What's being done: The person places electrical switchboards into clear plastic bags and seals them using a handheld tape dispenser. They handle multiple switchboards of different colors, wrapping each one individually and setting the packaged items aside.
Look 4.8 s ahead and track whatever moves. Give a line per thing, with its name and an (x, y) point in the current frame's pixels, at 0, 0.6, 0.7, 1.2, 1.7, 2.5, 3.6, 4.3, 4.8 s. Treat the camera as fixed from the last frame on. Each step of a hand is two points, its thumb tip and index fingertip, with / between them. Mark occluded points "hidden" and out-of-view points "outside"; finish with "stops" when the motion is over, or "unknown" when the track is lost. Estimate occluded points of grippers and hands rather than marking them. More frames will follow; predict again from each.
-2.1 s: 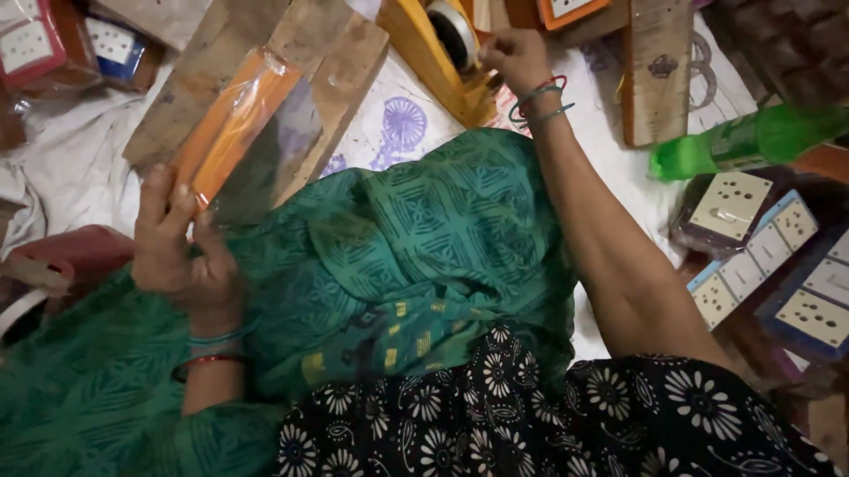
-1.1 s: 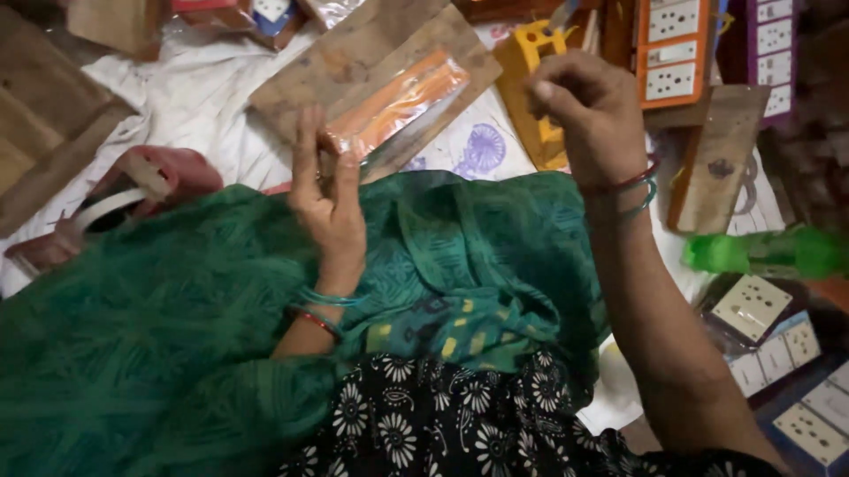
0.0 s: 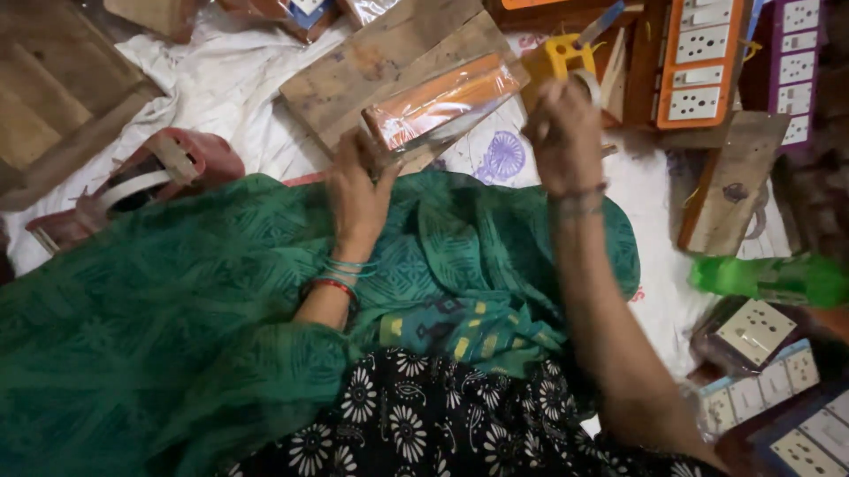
light blue switchboard in clear plastic: (442, 111) (440, 142) (434, 157) (413, 182) (423, 201) outside hidden hidden hidden
left hand: (401, 162)/(369, 135) (425, 175)/(410, 120) (404, 199)/(388, 137) (364, 190)/(358, 171) (356, 197)/(361, 171) outside (430, 458)/(443, 405) (380, 246)/(378, 209) (384, 136)/(359, 80)
right hand: (546, 100)/(547, 100) (509, 167)/(468, 168) (521, 165)/(472, 157) (491, 178)/(465, 163) (518, 200)/(478, 175) (539, 105)/(500, 113) (515, 159)/(486, 151) (430, 166)/(420, 162) outside

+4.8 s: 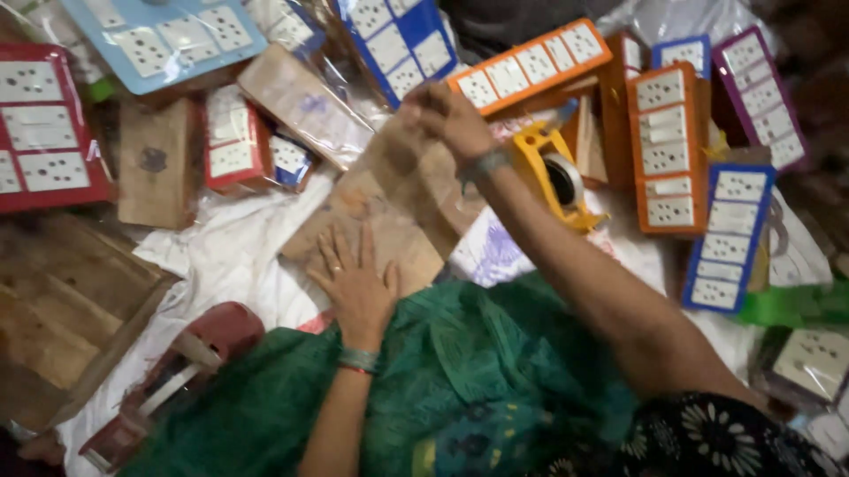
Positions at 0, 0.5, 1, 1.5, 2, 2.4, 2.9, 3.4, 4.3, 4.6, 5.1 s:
orange-sided wooden switchboard in clear plastic bag: hidden hidden (414, 69) (472, 306) (454, 293) (469, 273) (439, 259) (447, 277) (415, 330) (401, 325) (371, 313)
left hand: (397, 264)/(363, 223) (396, 260)/(363, 221) (397, 246)/(364, 211) (426, 294)/(426, 266) (415, 323)/(360, 283) (419, 318)/(367, 295) (341, 289)/(355, 291) (395, 283)/(296, 275) (330, 348)/(184, 409) (312, 333)/(195, 357) (283, 316)/(163, 326)

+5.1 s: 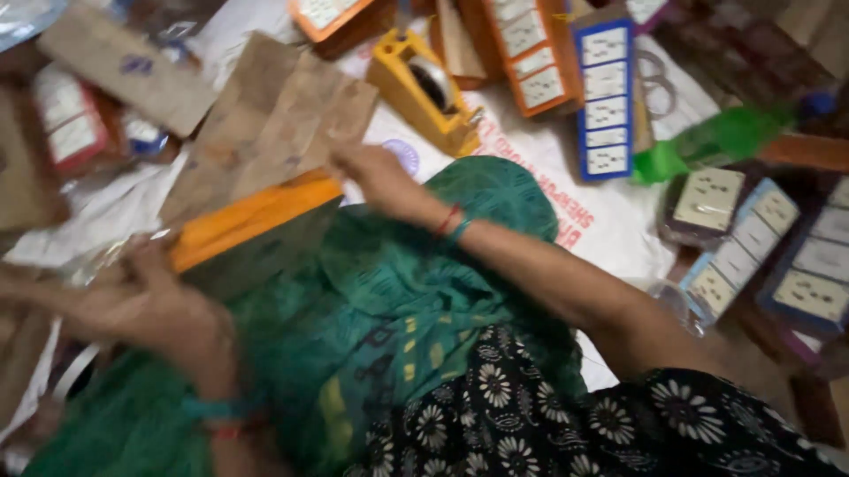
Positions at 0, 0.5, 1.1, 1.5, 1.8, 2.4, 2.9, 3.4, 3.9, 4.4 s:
orange-sided wooden switchboard in clear plastic bag: (259, 236) (267, 217) (279, 210) (282, 209) (286, 206) (292, 205) (293, 203) (293, 203) (290, 202) (296, 186)
left hand: (147, 245)/(21, 277) (153, 231)/(14, 272) (175, 231)/(52, 264) (192, 233)/(71, 257) (195, 228)/(82, 251) (206, 229)/(95, 239) (202, 228)/(94, 241) (213, 230)/(109, 241) (191, 243)/(120, 210) (285, 192)/(258, 156)
right hand: (346, 165)/(337, 153) (350, 149)/(343, 131) (358, 128)/(363, 119) (353, 124)/(358, 123) (368, 126)/(365, 121) (363, 129)/(363, 121) (367, 113)/(370, 112) (374, 112)/(366, 92) (342, 134)/(339, 123) (348, 129)/(343, 122)

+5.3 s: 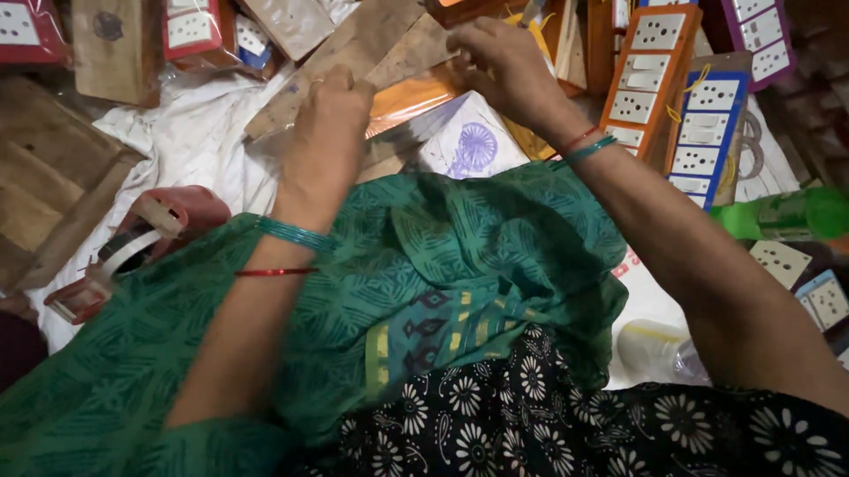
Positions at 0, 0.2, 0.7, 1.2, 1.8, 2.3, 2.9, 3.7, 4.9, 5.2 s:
orange-sided wooden switchboard in clear plastic bag: (391, 117) (397, 108) (390, 112) (388, 95) (390, 100) (389, 96) (382, 105) (388, 97) (379, 109) (376, 105)
left hand: (351, 119)/(362, 102) (352, 116)/(359, 109) (384, 143)/(371, 113) (357, 132)/(356, 105) (360, 130)/(362, 115) (365, 123)/(363, 109) (378, 132)/(379, 115) (377, 122)/(379, 71) (284, 122)/(284, 105) (330, 116)/(340, 79)
right hand: (461, 68)/(462, 52) (456, 67)/(459, 60) (446, 44)/(446, 36) (583, 57)/(590, 54) (568, 97)/(569, 105) (554, 144)/(554, 149) (417, 85)/(414, 85) (407, 124)/(432, 127) (401, 126)/(379, 64) (400, 125)/(380, 64)

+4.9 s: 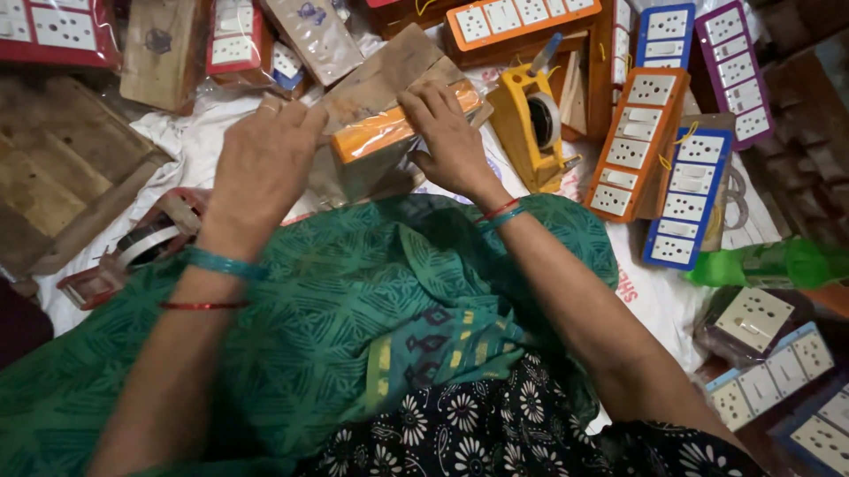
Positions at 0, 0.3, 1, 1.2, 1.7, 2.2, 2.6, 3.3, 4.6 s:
orange-sided wooden switchboard in clear plastic bag: (398, 135) (396, 131) (392, 131) (383, 123) (405, 130) (391, 132) (379, 135) (405, 126) (380, 147)
left hand: (311, 138)/(313, 123) (355, 136)/(368, 104) (341, 155)/(344, 129) (355, 168)/(349, 131) (354, 166)/(354, 153) (332, 177)/(339, 158) (318, 183)/(326, 165) (367, 169)/(360, 168) (343, 180)/(314, 157)
right hand: (416, 153)/(402, 95) (414, 152)/(403, 95) (404, 148)/(394, 94) (403, 142)/(389, 82) (574, 101)/(585, 83) (562, 136)/(562, 139) (569, 180)/(572, 191) (489, 149)/(488, 149) (412, 217)/(424, 212)

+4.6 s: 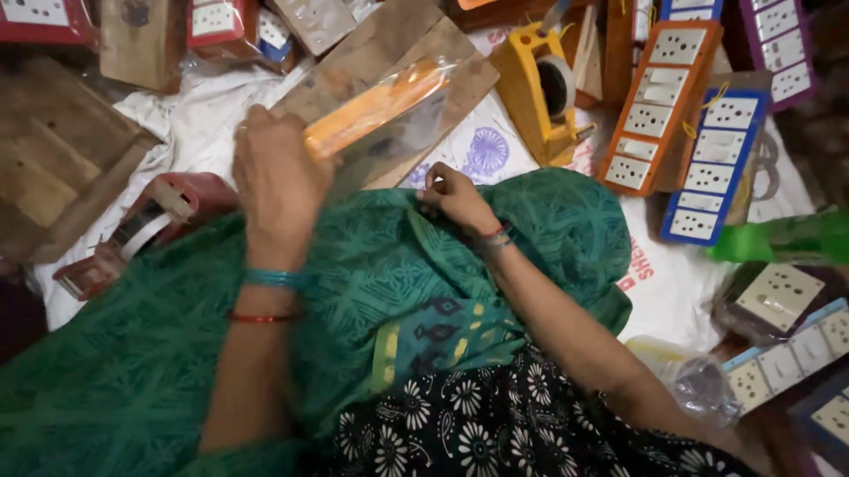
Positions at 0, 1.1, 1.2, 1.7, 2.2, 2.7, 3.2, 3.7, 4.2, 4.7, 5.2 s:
orange-sided wooden switchboard in clear plastic bag: (375, 122) (366, 122) (366, 121) (366, 124) (362, 123) (363, 124) (352, 127) (349, 127) (360, 123) stops
left hand: (338, 159)/(307, 135) (399, 120)/(385, 69) (399, 121)/(393, 73) (410, 115)/(383, 69) (409, 100)/(385, 68) (409, 117)/(381, 56) (398, 117)/(371, 76) (397, 117)/(367, 82) (412, 117)/(381, 82) (412, 111)/(400, 51) (413, 116)/(425, 79)
right hand: (415, 194)/(428, 188) (416, 188)/(423, 190) (416, 188)/(423, 190) (419, 185)/(423, 188) (426, 183)/(427, 185) (571, 89)/(575, 85) (566, 104)/(565, 108) (576, 152)/(579, 155) (551, 125)/(551, 129) (421, 78)/(439, 61) (433, 131)/(448, 115)

